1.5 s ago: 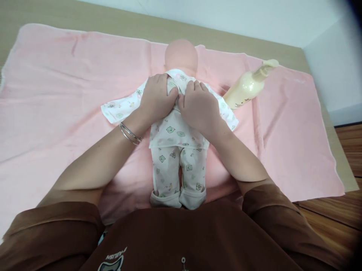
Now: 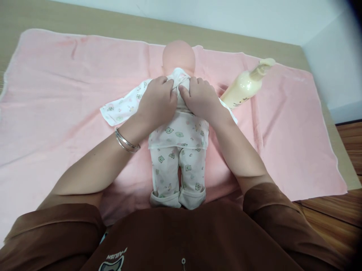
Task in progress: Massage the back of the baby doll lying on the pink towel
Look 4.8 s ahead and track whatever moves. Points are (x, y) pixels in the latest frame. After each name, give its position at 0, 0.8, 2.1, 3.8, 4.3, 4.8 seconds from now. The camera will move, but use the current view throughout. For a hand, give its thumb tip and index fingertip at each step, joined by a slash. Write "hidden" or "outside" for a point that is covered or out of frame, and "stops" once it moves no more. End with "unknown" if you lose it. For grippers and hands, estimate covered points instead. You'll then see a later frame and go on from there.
left hand: (179, 91)/(175, 97) (174, 87)/(170, 94) (171, 88)/(173, 81) (177, 83)/(173, 86) (174, 86)/(182, 75) unknown
right hand: (180, 86)/(188, 87) (178, 90)/(184, 80) (183, 84)/(181, 71) (179, 94)/(173, 79) (180, 115)/(174, 107) (286, 41)/(287, 16)

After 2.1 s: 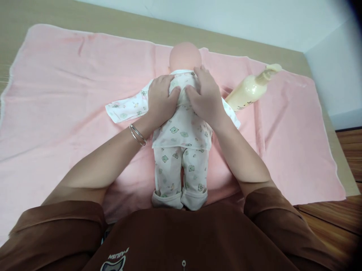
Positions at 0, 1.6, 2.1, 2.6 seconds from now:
left hand: (177, 89)/(179, 81) (184, 84)/(178, 86) (181, 86)/(189, 77) unknown
right hand: (190, 85)/(188, 72) (184, 95)/(179, 80) (187, 115)/(180, 107) (293, 49)/(295, 24)

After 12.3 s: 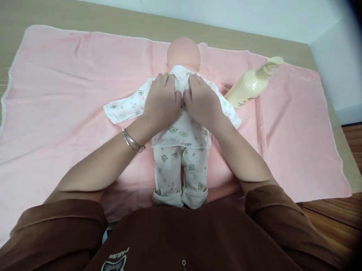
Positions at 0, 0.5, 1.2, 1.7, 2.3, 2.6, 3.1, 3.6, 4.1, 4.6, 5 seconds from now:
left hand: (183, 91)/(182, 81) (180, 80)/(176, 87) (178, 86)/(177, 86) (182, 90)/(178, 77) (183, 88)/(177, 84) (182, 87)/(180, 90) (180, 92)/(180, 86) unknown
right hand: (188, 89)/(188, 80) (185, 99)/(190, 79) (184, 93)/(191, 87) (186, 85)/(191, 86) (186, 85)/(192, 85) (184, 87)/(192, 86) (188, 84)/(191, 88) (185, 91)/(182, 94) (184, 90)/(188, 83) (188, 83)/(192, 84) (180, 92)/(185, 86)

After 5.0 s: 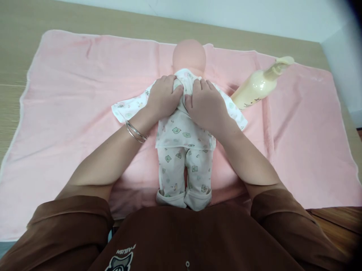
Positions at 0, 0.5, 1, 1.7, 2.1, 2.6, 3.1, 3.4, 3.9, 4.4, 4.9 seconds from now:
left hand: (179, 86)/(181, 89) (184, 85)/(181, 82) (179, 87)/(181, 82) (187, 88)/(188, 92) (180, 85)/(181, 89) (184, 84)/(183, 84) (183, 93)/(184, 93) (178, 86)/(178, 90) (186, 86)/(181, 81) (180, 87)/(178, 85) (174, 87)/(174, 82)
right hand: (186, 92)/(191, 87) (188, 83)/(197, 87) (187, 82)/(196, 86) (189, 87)/(196, 88) (190, 92)/(193, 92) (190, 90)/(194, 80) (190, 91)/(195, 79) (187, 95)/(191, 86) (190, 85)/(196, 86) (188, 84)/(196, 87) (200, 78)/(193, 80)

